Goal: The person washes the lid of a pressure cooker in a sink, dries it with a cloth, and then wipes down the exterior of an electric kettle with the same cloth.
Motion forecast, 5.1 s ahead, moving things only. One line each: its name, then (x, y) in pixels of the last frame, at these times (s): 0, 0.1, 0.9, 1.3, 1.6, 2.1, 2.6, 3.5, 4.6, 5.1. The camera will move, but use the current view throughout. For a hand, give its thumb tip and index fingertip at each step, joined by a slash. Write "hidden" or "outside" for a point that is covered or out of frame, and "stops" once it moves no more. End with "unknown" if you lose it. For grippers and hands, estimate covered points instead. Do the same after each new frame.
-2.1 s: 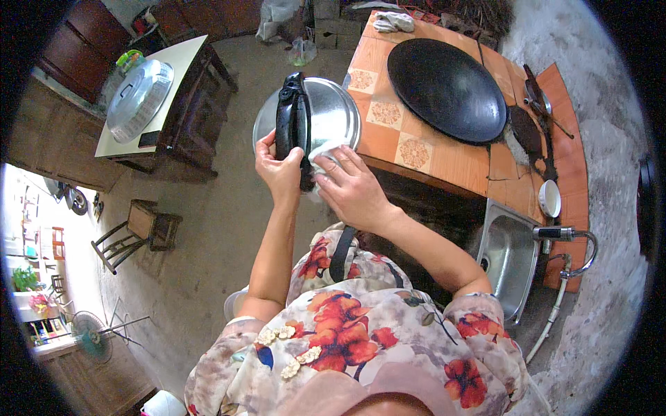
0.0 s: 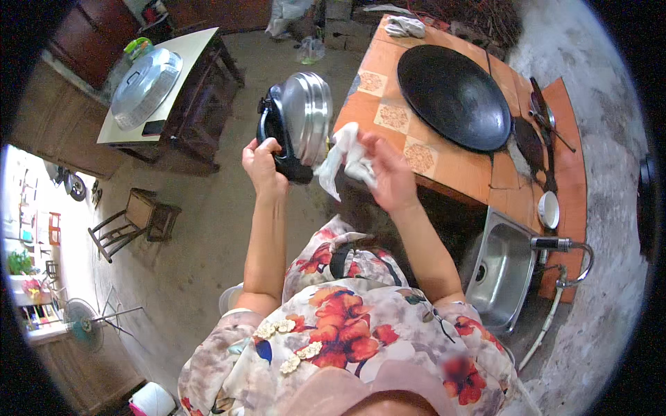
steel pressure cooker lid with black handle: (297, 123) (299, 124) (304, 156) (309, 169) (302, 171) (306, 163) (297, 165) (295, 147) (317, 165) (325, 177)
white wiping cloth: (344, 158) (350, 157) (370, 159) (385, 169) (340, 166) (328, 166) (333, 168) (285, 158) (356, 101) (273, 115)
left hand: (277, 143)/(263, 135) (276, 146)/(262, 138) (280, 168)/(267, 158) (292, 176)/(275, 156) (309, 173)/(309, 165) (315, 165)/(313, 155) (305, 167)/(304, 159) (291, 172)/(264, 140) (308, 157)/(308, 150) (330, 167)/(329, 163)
right hand: (362, 160)/(351, 151) (392, 143)/(366, 133) (378, 151)/(371, 156) (383, 162)/(374, 150) (347, 157)/(334, 141) (326, 153)/(328, 135) (351, 135)/(348, 141) (313, 165)/(306, 164) (371, 135)/(360, 123) (310, 134)/(282, 126)

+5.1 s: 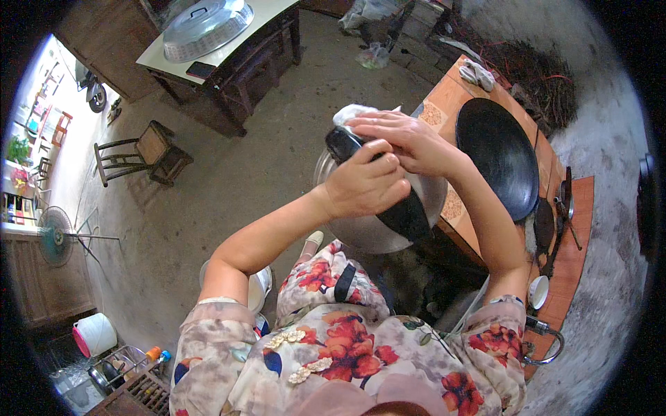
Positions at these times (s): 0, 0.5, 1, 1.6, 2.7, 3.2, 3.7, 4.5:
steel pressure cooker lid with black handle: (383, 198) (354, 164) (352, 158) (350, 177) (284, 85) (313, 33) outside outside
white wiping cloth: (355, 114) (405, 141) (399, 157) (329, 102) (353, 76) (359, 60) outside outside
left hand: (391, 190)/(394, 186) (325, 148)/(326, 138) (324, 132)/(323, 138) (317, 149)/(314, 147) (249, 75)/(239, 69) (286, 28)/(278, 21) outside outside
right hand: (384, 149)/(360, 130) (429, 190)/(414, 177) (422, 185)/(411, 174) (357, 133)/(336, 121) (363, 69)/(357, 65) (366, 59)/(365, 51) outside outside

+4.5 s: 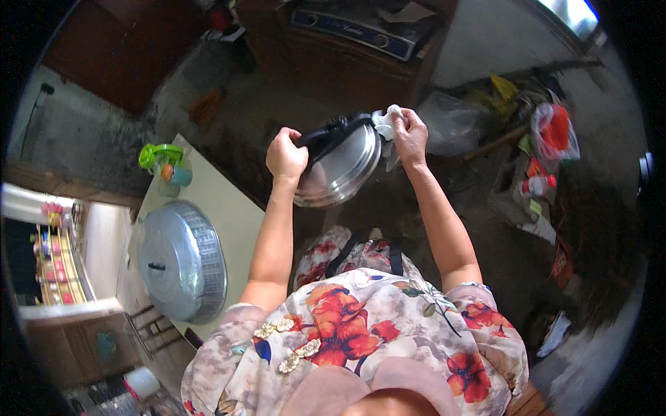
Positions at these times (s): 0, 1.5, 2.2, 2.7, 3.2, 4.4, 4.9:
steel pressure cooker lid with black handle: (335, 159) (213, 63) outside outside outside outside outside
white wiping cloth: (387, 124) (270, 57) (260, 13) (261, 16) (247, 11) (256, 8) (249, 5)
left hand: (301, 148)/(298, 138) (202, 58)/(193, 63) outside outside outside outside outside
right hand: (385, 116)/(384, 114) (267, 50)/(269, 57) (262, 8)/(265, 12) (263, 11)/(269, 15) (250, 7)/(251, 9) (258, 3)/(263, 6) (251, 1)/(255, 2)

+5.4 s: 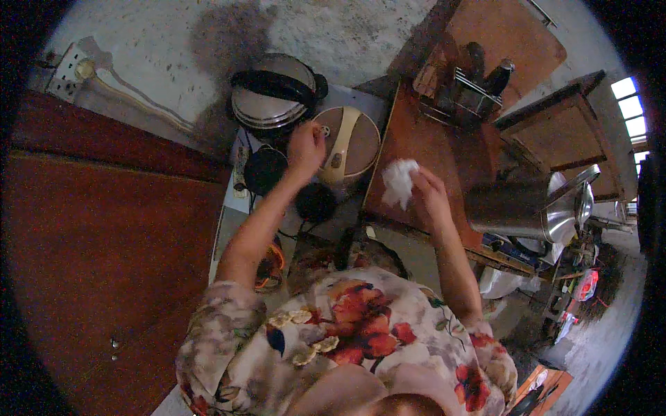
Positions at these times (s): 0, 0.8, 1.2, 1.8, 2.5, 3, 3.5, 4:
white wiping cloth: (399, 181) (356, 116) (350, 106) (356, 164) (372, 123) (356, 172) (343, 169) (322, 175)
small cream and brown electric cooker: (347, 145) (340, 141) (338, 143) (343, 145) (342, 145) (344, 144) (339, 148) (336, 157)
left hand: (323, 133)/(317, 128) (346, 166)/(333, 155) (333, 165)/(325, 150) (345, 148)/(337, 130) (344, 150)/(343, 119) (351, 142)/(344, 116) (341, 131)/(348, 114) (327, 132)/(335, 109)
right hand: (413, 172)/(406, 168) (345, 139)/(346, 123) (345, 115)/(348, 107) (340, 182)/(347, 163) (354, 148)/(359, 129) (342, 200)/(345, 178) (325, 195)/(330, 175) (311, 204)/(311, 183)

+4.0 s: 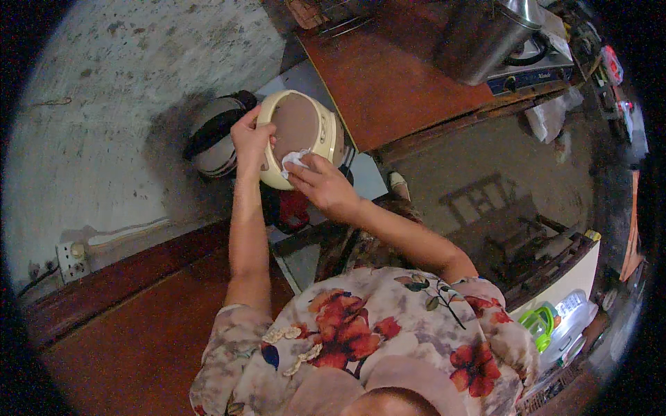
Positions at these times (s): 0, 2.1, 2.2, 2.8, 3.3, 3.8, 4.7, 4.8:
white wiping cloth: (295, 161) (301, 34) (302, 33) (320, 26) (294, 31) (373, 69) (313, 115) (322, 121)
small cream and brown electric cooker: (298, 137) (327, 78) (328, 80) (322, 77) (329, 72) (324, 74) stops
left hand: (272, 127)/(263, 106) (306, 51)/(288, 41) (308, 51)/(289, 44) (310, 54)/(285, 48) (304, 62)/(269, 46) (305, 53)/(274, 47) (322, 49)/(295, 51) (324, 49)/(297, 49)
right hand: (308, 190)/(291, 176) (311, 38)/(305, 38) (314, 43)/(306, 41) (329, 71)/(312, 49) (304, 25)/(296, 35) (373, 104)/(367, 74) (329, 161)/(308, 130) (333, 166)/(311, 134)

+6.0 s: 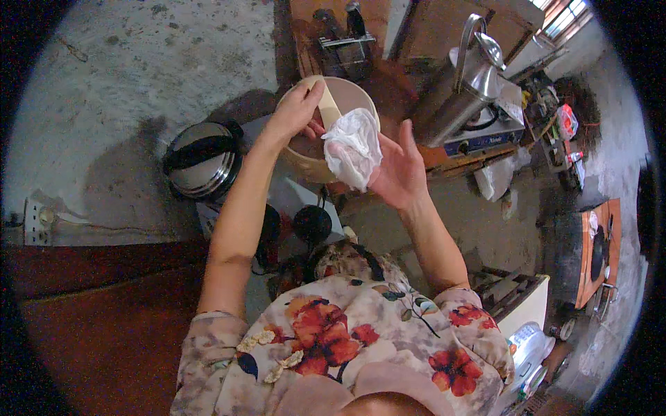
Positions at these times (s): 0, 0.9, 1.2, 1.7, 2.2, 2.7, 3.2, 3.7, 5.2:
white wiping cloth: (352, 148) (317, 124) (284, 139) (307, 88) (319, 114) (307, 131) (305, 138) (300, 134) (290, 126)
left hand: (320, 83)/(323, 89) (309, 110)/(321, 105) (265, 127)/(282, 120) (306, 108)/(310, 98) (314, 121)/(316, 117) (323, 163)/(324, 144) (308, 169)/(320, 148) (296, 156)/(300, 144) (293, 126)/(289, 120)
right hand: (388, 126)/(356, 121) (344, 94)/(338, 77) (317, 104)/(324, 90) (322, 99)/(327, 91) (324, 97)/(326, 97) (325, 99)/(332, 94) (322, 99)/(326, 95) (325, 98)/(329, 98) (336, 101)/(345, 90)

